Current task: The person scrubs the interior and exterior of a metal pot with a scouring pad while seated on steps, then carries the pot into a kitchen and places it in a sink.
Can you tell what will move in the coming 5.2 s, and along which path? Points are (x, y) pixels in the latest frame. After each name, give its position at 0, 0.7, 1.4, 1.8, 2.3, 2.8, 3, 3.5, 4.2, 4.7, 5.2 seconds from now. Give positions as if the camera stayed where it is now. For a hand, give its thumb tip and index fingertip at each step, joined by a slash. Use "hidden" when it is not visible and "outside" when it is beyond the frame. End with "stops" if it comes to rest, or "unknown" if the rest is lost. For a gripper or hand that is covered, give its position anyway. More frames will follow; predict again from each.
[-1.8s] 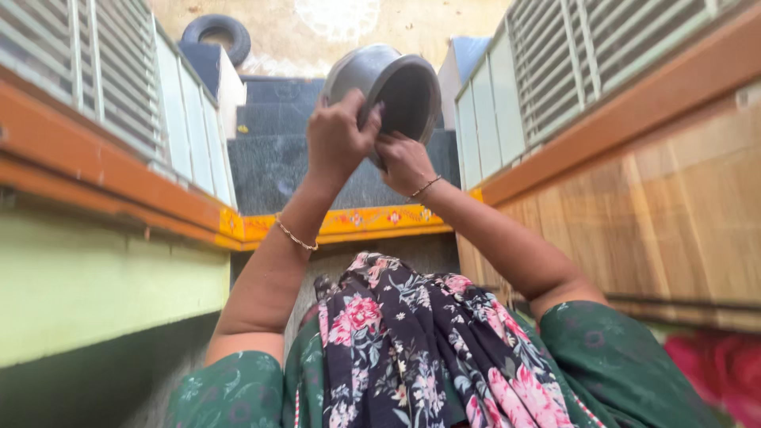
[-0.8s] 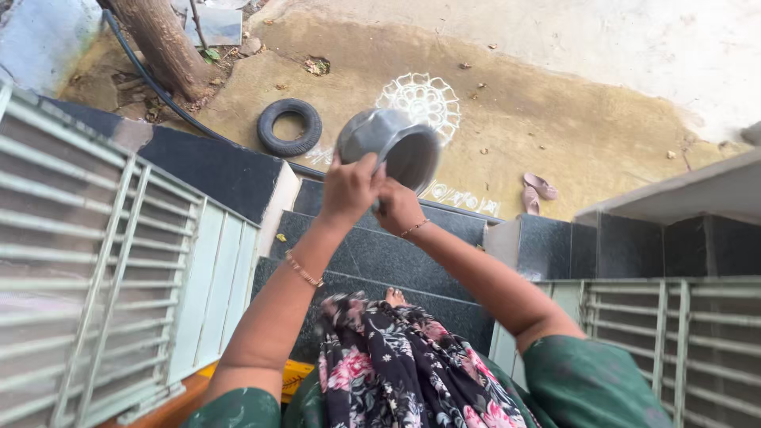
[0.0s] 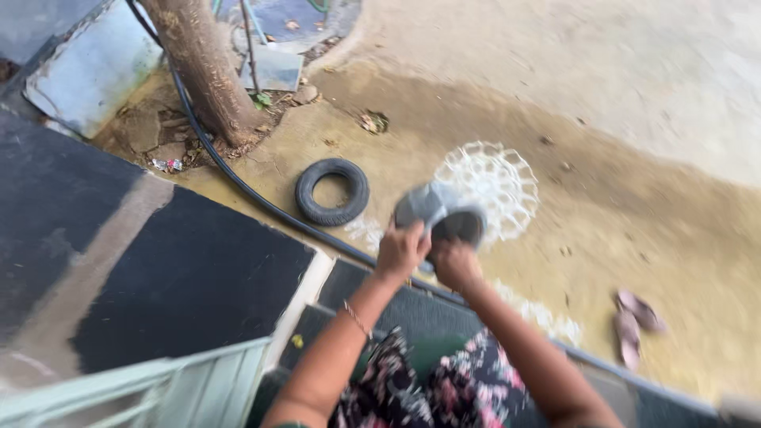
metal pot: (440, 222) (416, 147) (411, 114) (404, 105) (396, 96) (389, 63) (373, 62) (351, 51) (356, 65) (363, 65) (365, 63)
dark scouring pad: hidden hidden hidden hidden hidden hidden hidden (345, 104) (359, 105) (367, 100) (372, 98)
left hand: (430, 231)/(419, 234) (398, 150)/(392, 135) (393, 103)/(380, 110) (388, 98)/(376, 105) (383, 93)/(375, 92) (378, 76)/(366, 87) (362, 70)/(351, 83) (336, 62)/(326, 71) (331, 58)/(331, 70) (343, 63)/(338, 80) (345, 65)/(344, 82)
right hand: (435, 263)/(430, 255) (414, 147)/(422, 150) (410, 123)/(409, 122) (402, 127)/(404, 128) (397, 125)/(397, 122) (371, 92)/(365, 89) (376, 99)/(378, 89) (356, 108)/(350, 96) (353, 107)/(347, 95) (362, 109)/(357, 92) (364, 106)/(359, 91)

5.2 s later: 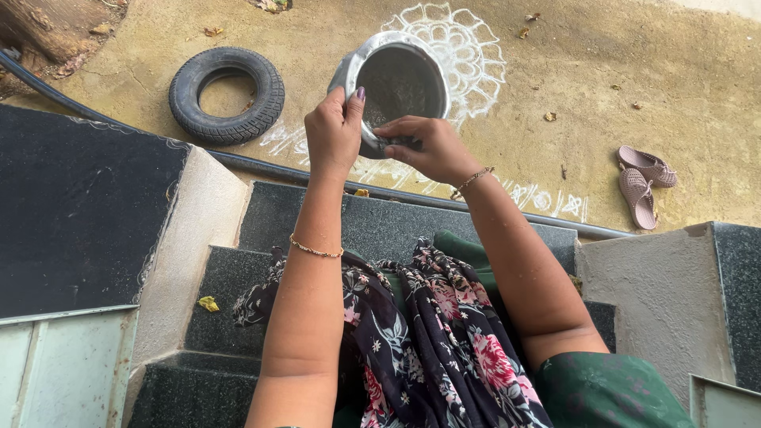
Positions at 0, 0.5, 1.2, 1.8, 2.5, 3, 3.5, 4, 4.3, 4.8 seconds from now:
metal pot: (390, 90) (399, 92) (393, 101) (378, 108) (361, 90) (384, 83) (368, 85) (377, 91) (384, 93) (377, 90)
dark scouring pad: (396, 143) (407, 137) (403, 143) (388, 163) (385, 128) (371, 147) (385, 136) (398, 124) (401, 118) (407, 108)
left hand: (360, 91)/(357, 114) (369, 93)/(362, 115) (362, 91)/(360, 115) (345, 83)/(341, 103) (336, 88)/(328, 102) (363, 90)/(353, 112) (348, 78)/(333, 95) (355, 81)/(338, 98) (374, 83)/(344, 114) (366, 82)/(342, 109)
right hand: (383, 154)/(377, 131) (389, 151)/(389, 135) (387, 160)/(387, 144) (377, 177)/(378, 155) (384, 145)/(373, 135) (364, 161)/(365, 135) (382, 142)/(374, 136) (397, 137)/(385, 132) (383, 149)/(366, 121) (395, 147)/(385, 138)

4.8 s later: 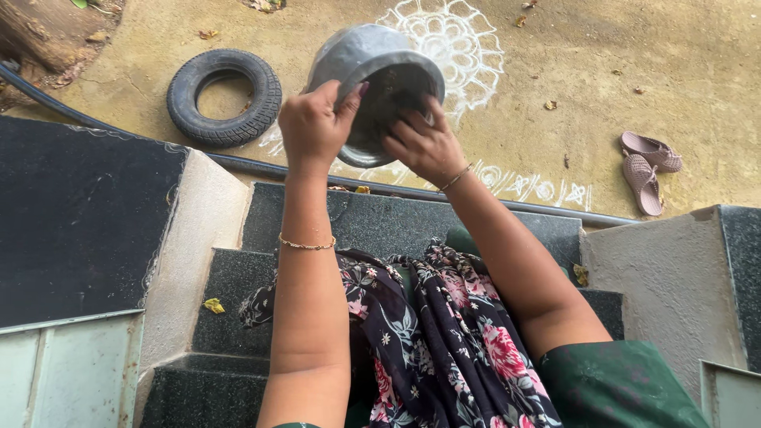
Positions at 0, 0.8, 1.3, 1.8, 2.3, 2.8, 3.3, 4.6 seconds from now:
metal pot: (376, 92) (375, 105) (372, 105) (396, 90) (381, 78) (395, 86) (400, 85) (395, 98)
dark scouring pad: (407, 108) (404, 116) (403, 120) (409, 114) (416, 107) (422, 100) hidden hidden
left hand: (364, 85)/(341, 112) (370, 84)/(353, 103) (364, 95)/(355, 117) (377, 94)/(364, 114) (381, 92)/(368, 108) (375, 103)/(363, 107) (377, 95)/(366, 106) (376, 103)/(363, 106)
right hand: (396, 148)/(386, 139) (378, 156)/(378, 153) (406, 148)/(400, 148) (370, 149)/(372, 138) (374, 141)/(375, 137) (415, 138)/(411, 134) (377, 152)/(371, 137) (374, 158)/(369, 143)

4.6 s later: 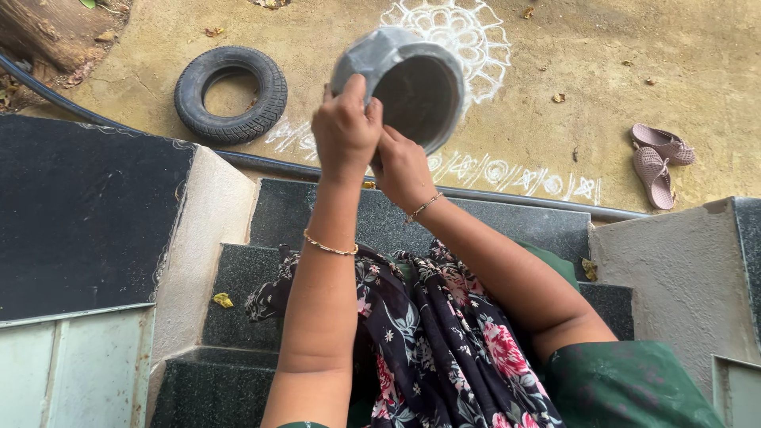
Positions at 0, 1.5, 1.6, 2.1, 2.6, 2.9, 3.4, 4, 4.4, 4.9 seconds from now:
metal pot: (396, 89) (392, 86) (391, 88) (393, 83) (377, 93) (401, 77) (401, 67) (378, 91) (371, 91) (370, 80)
left hand: (376, 96)/(363, 99) (362, 92)/(352, 98) (360, 90)/(352, 92) (380, 94)/(366, 107) (354, 84)/(342, 101) (382, 94)/(370, 97) (375, 92)/(361, 67) (340, 94)/(340, 39) (326, 101)/(323, 51) (336, 112)/(317, 63)
right hand: (376, 152)/(371, 137) (375, 159)/(370, 145) (373, 155)/(366, 143) (391, 136)/(389, 131) (399, 147)/(398, 138) (389, 135)/(390, 122) (398, 137)/(396, 130) (381, 146)/(383, 142) (397, 147)/(389, 137) (370, 160)/(355, 137)

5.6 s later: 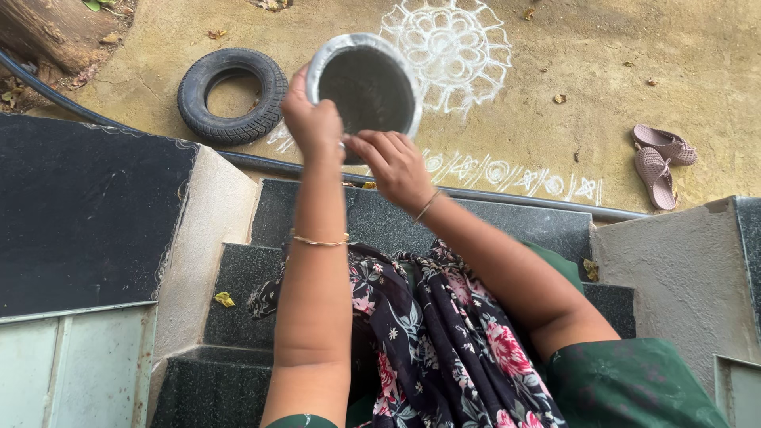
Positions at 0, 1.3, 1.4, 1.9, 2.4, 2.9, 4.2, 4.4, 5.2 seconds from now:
metal pot: (361, 95) (366, 88) (380, 98) (388, 99) (385, 82) (377, 95) (377, 105) (377, 94) (375, 78)
dark scouring pad: hidden (371, 149) (373, 157) hidden hidden hidden (394, 121) (370, 158) (366, 157)
left hand: (323, 105)/(317, 58) (324, 100)/(315, 55) (339, 102)/(341, 56) (355, 100)/(364, 60) (346, 98)/(339, 51) (334, 101)/(340, 51) (338, 99)/(353, 52) (337, 102)/(338, 52) (336, 109)/(319, 59)
right hand: (364, 156)/(349, 137) (365, 177)/(358, 136) (376, 182)/(370, 147) (362, 162)/(367, 153) (373, 147)/(373, 137) (391, 141)/(384, 135) (396, 147)/(388, 140) (357, 171)/(361, 143) (368, 147)/(366, 136)

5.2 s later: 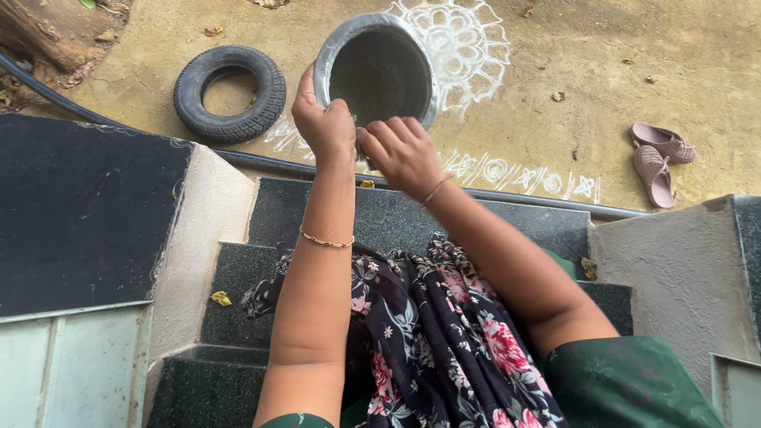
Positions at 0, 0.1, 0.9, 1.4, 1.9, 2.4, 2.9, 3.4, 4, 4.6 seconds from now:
metal pot: (376, 77) (376, 82) (373, 100) (383, 91) (385, 73) (388, 92) (388, 110) (371, 102) (393, 144) (418, 129)
dark scouring pad: (366, 156) (370, 152) (401, 120) (371, 161) (382, 140) (395, 156) (403, 107) (382, 148) (413, 80) hidden
left hand: (336, 108)/(319, 59) (334, 107)/(318, 56) (334, 103)/(332, 50) (335, 105)/(322, 57) (345, 101)/(324, 51) (353, 106)/(344, 51) (344, 107)/(353, 53) (324, 102)/(329, 57) (353, 126)/(364, 85) (374, 120)/(394, 76)
right hand: (369, 146)/(366, 136) (377, 144)/(376, 133) (398, 153)/(394, 143) (373, 156)/(369, 145) (383, 131)/(378, 124) (394, 149)/(394, 143) (418, 120)/(414, 119) (380, 169)/(370, 152) (427, 99)/(412, 86) (383, 151)/(387, 134)

